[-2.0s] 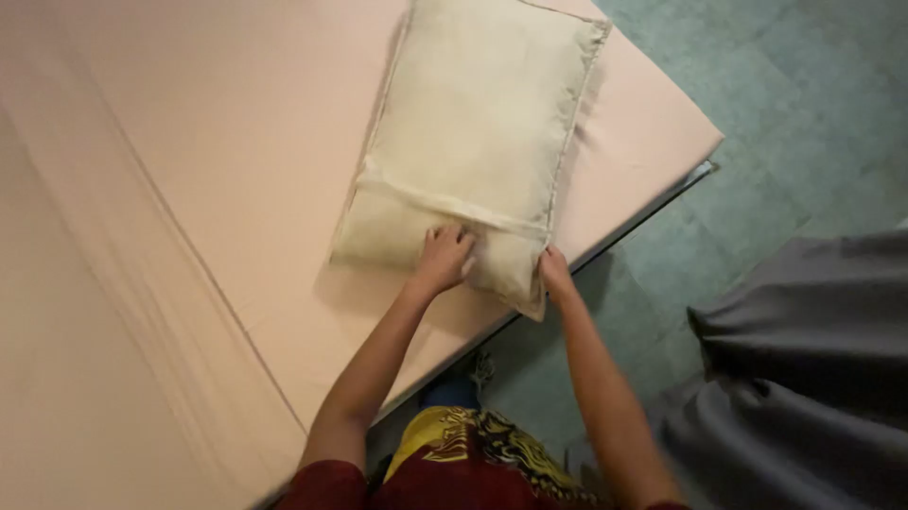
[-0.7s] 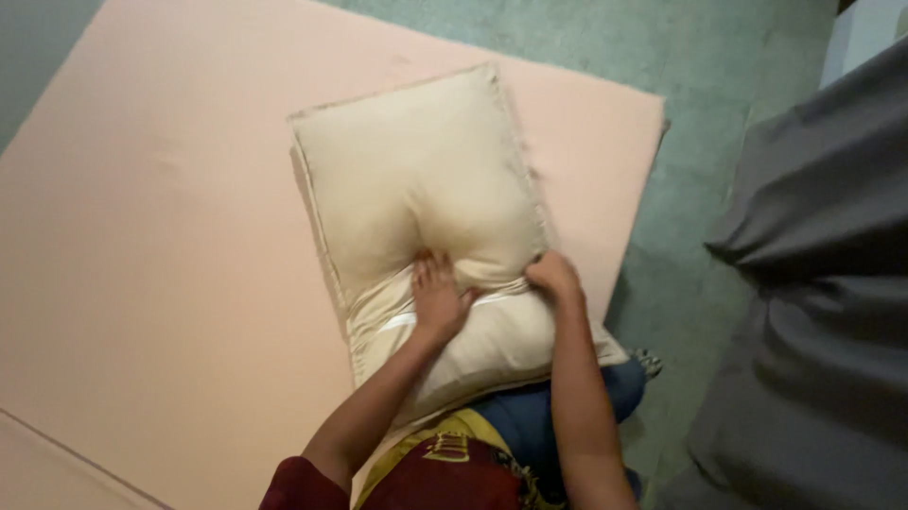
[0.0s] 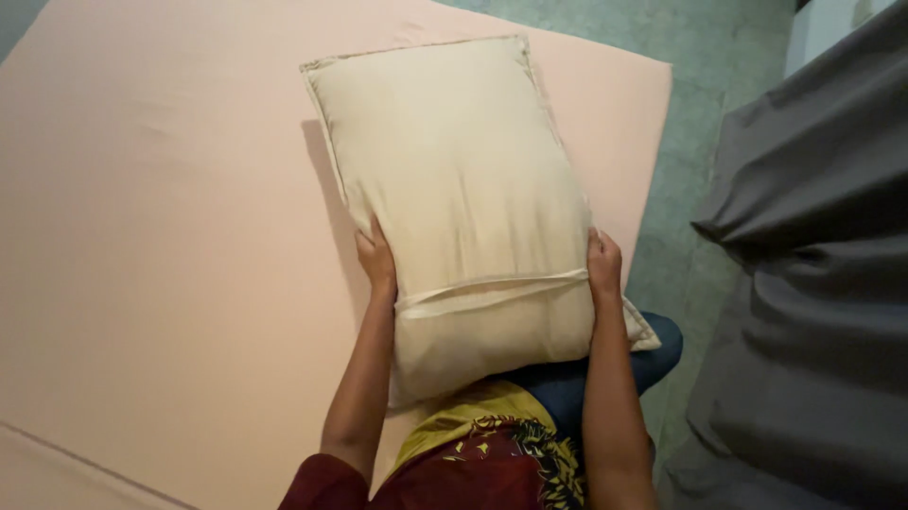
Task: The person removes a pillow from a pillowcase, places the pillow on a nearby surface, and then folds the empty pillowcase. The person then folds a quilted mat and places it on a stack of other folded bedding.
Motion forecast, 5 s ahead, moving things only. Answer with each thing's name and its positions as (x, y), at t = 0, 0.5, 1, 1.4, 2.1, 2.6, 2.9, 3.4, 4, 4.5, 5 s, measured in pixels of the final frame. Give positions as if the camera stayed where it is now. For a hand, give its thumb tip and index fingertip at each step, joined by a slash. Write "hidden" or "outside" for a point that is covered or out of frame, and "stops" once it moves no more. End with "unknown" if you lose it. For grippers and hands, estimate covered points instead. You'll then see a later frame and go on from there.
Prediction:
beige pillowcase: (461, 213) (537, 180) (538, 185) (544, 182) (529, 183) (534, 184) (538, 184) (544, 187) (538, 192) stops
left hand: (373, 214)/(370, 225) (463, 187)/(435, 169) (524, 249)/(520, 222) (524, 226)/(514, 228) (527, 223)/(517, 226) (526, 224)/(518, 226) (520, 222)/(512, 226) (539, 259)/(538, 251) (551, 257)/(541, 253) (548, 257)/(538, 255) (459, 244)/(449, 244)
right hand: (593, 230)/(584, 238) (656, 247)/(647, 245) (634, 294)/(642, 267) (647, 275)/(639, 261) (628, 273)/(627, 269) (646, 270)/(647, 273) (632, 268)/(634, 270) (564, 261)/(565, 257) (572, 273)/(576, 262) (557, 258)/(566, 257) (550, 252)/(558, 250)

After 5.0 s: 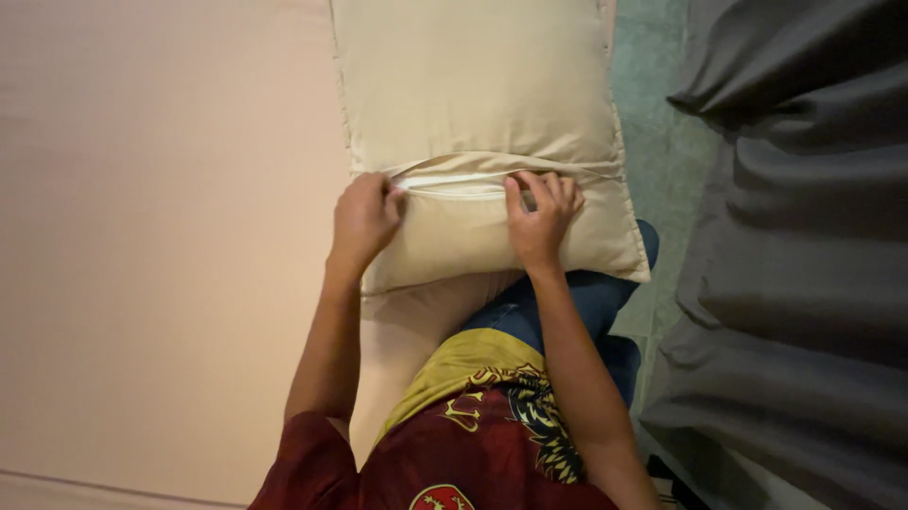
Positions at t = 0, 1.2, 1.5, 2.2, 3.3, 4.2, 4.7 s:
white pillow: (454, 184) (491, 186) (493, 185) (492, 186) (491, 188) (494, 191) (473, 200)
left hand: (400, 193)/(388, 195) (362, 188)/(362, 178) (361, 167)/(360, 166) (374, 189)/(365, 189) (350, 190)/(349, 193) (340, 199)/(336, 194) (435, 224)/(431, 209)
right hand: (506, 181)/(516, 176) (397, 200)/(393, 196) (390, 197)/(383, 177) (398, 200)/(387, 174) (399, 199)/(389, 173) (410, 218)/(414, 197) (508, 204)/(510, 195)

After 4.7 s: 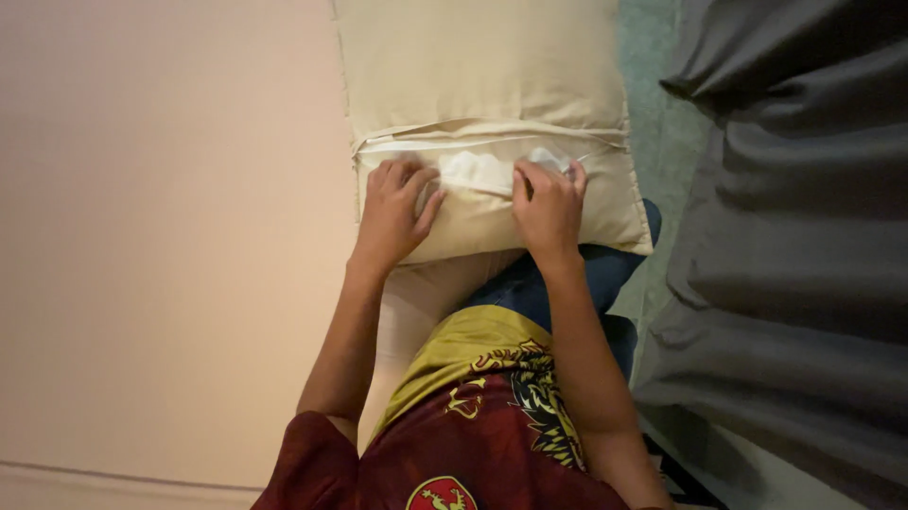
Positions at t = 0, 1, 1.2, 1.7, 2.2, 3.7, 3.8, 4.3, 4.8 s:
beige pillowcase: (485, 88) (485, 66) (484, 54) (492, 54) (499, 67) outside outside (485, 18) outside
white pillow: (480, 170) (469, 158) (448, 157) (457, 170) (479, 205) (523, 132) (523, 152) (499, 224) (490, 226)
left hand: (441, 195)/(437, 178) (437, 233)/(422, 225) (447, 232)/(432, 227) (459, 225)/(449, 214) (560, 266)/(572, 243) (455, 118)/(471, 86) (460, 159)/(483, 116) (551, 254)/(546, 241) (559, 239)/(553, 236)
right hand: (515, 176)/(516, 166) (429, 183)/(445, 195) (449, 145)/(467, 161) (484, 139)/(500, 155) (554, 203)/(569, 208) (622, 207)/(633, 220) (606, 206)/(623, 221) (609, 211)/(609, 188) (604, 155)/(604, 166)

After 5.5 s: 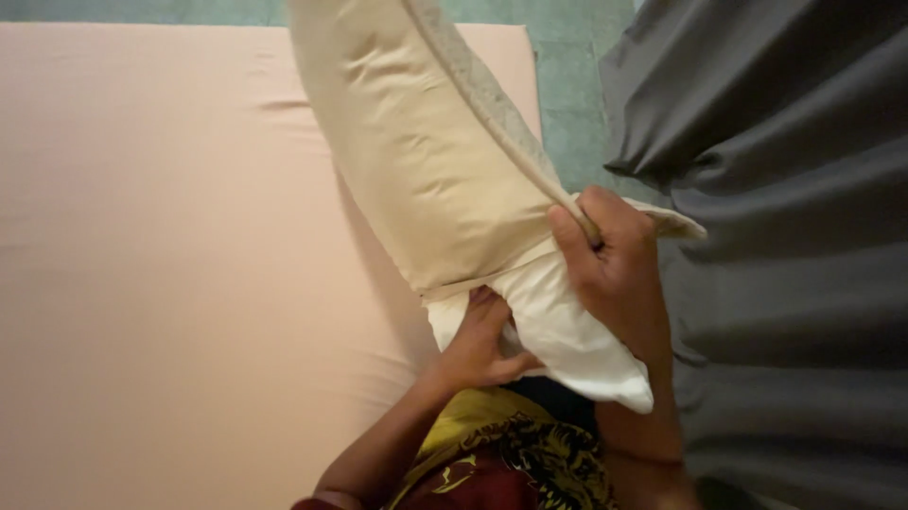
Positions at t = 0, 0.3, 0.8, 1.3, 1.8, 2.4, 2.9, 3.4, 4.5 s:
beige pillowcase: (433, 149) (450, 148) (437, 128) (423, 77) (440, 68) (482, 109) (461, 123) (361, 112) (393, 100)
white pillow: (536, 323) (529, 327) (495, 326) (492, 287) (514, 267) (550, 271) (511, 286) (490, 289) (513, 266)
left hand: (552, 368)/(513, 328) (494, 333)/(492, 321) (509, 188)/(480, 221) (465, 78)/(446, 115) (477, 94)/(464, 115) (451, 216)/(428, 221) (397, 177)/(388, 177) (417, 148)/(396, 143) (456, 124)/(464, 113)
right hand: (556, 204)/(584, 244) (529, 244)/(561, 230) (495, 260)/(546, 227) (517, 262)/(544, 291) (571, 274)/(582, 302) (647, 256)/(648, 254) (618, 252)/(610, 253) (558, 225)/(558, 220) (498, 225)/(531, 220)

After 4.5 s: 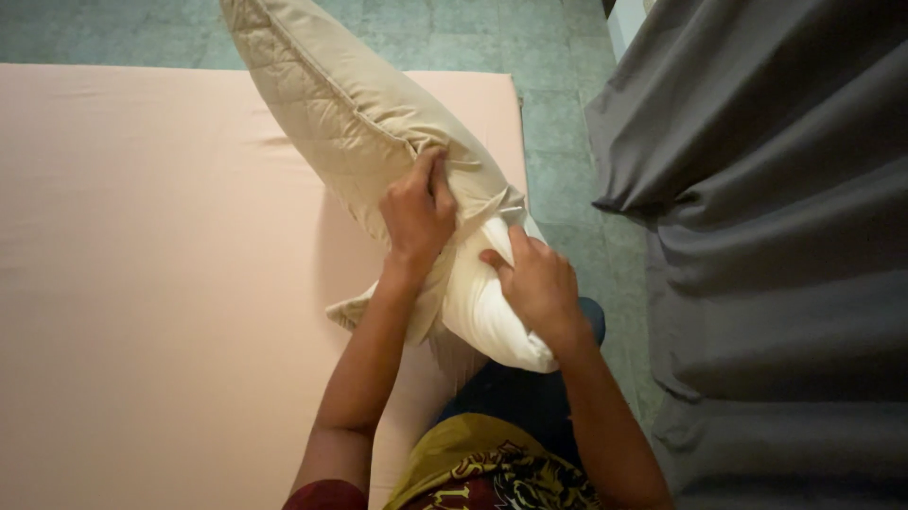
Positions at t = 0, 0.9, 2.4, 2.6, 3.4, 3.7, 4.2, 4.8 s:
beige pillowcase: (380, 142) (408, 130) (365, 132) (346, 121) (352, 137) (345, 161) (369, 154) (474, 135)
white pillow: (494, 295) (477, 276) (486, 292) (475, 286) (420, 305) (427, 319) (436, 319) (510, 309)
left hand: (438, 163)/(445, 154) (379, 99)/(391, 88) (416, 168)/(390, 169) (377, 134)/(368, 151) (291, 201)/(255, 176) (381, 222)/(371, 200) (357, 229)/(352, 204) (384, 192)/(401, 194)
right hand: (478, 256)/(510, 251) (492, 315)/(508, 302) (430, 247)/(460, 233) (425, 248)/(460, 251) (429, 291)/(430, 288) (459, 239)/(485, 248) (471, 226)/(488, 236) (455, 262)/(474, 253)

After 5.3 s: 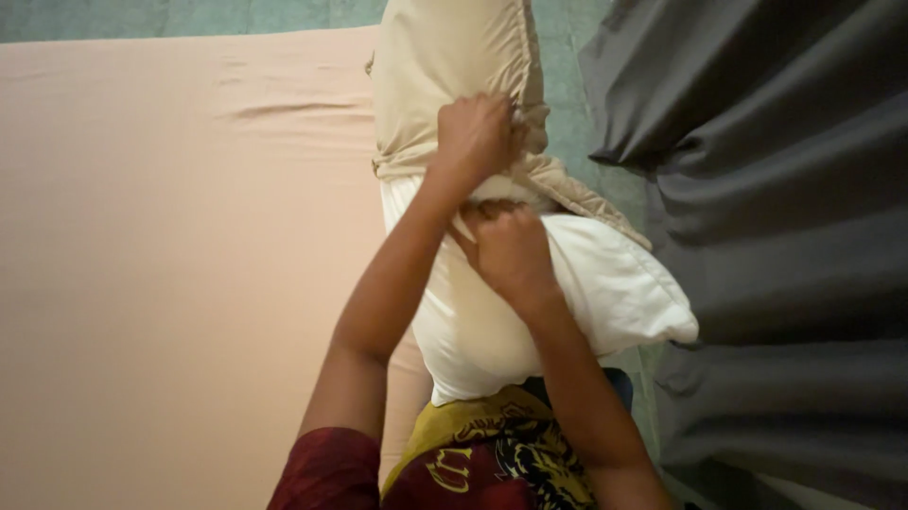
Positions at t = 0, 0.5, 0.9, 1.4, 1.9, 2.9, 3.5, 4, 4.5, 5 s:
beige pillowcase: (461, 85) (442, 53) (421, 58) (423, 68) (325, 87) (356, 117) (349, 133) (345, 135) (360, 120) (350, 139)
white pillow: (518, 283) (515, 263) (489, 251) (496, 247) (501, 237) (504, 263) (495, 268) (497, 265) (499, 270) (492, 264)
left hand: (522, 123)/(502, 119) (467, 23)/(477, 19) (420, 26)/(397, 39) (381, 158)/(378, 169) (363, 131)/(351, 140) (344, 141)/(339, 134) (307, 216)/(309, 232) (297, 205)/(314, 211) (271, 151)/(281, 149) (270, 181)/(274, 193)
right hand: (449, 225)/(467, 216) (449, 249)/(485, 263) (459, 261)/(500, 274) (504, 220)/(534, 235) (597, 137)/(608, 163) (436, 217)/(439, 225) (435, 219)/(458, 221) (390, 283)/(384, 242) (437, 291)/(413, 278) (413, 296)/(409, 287)

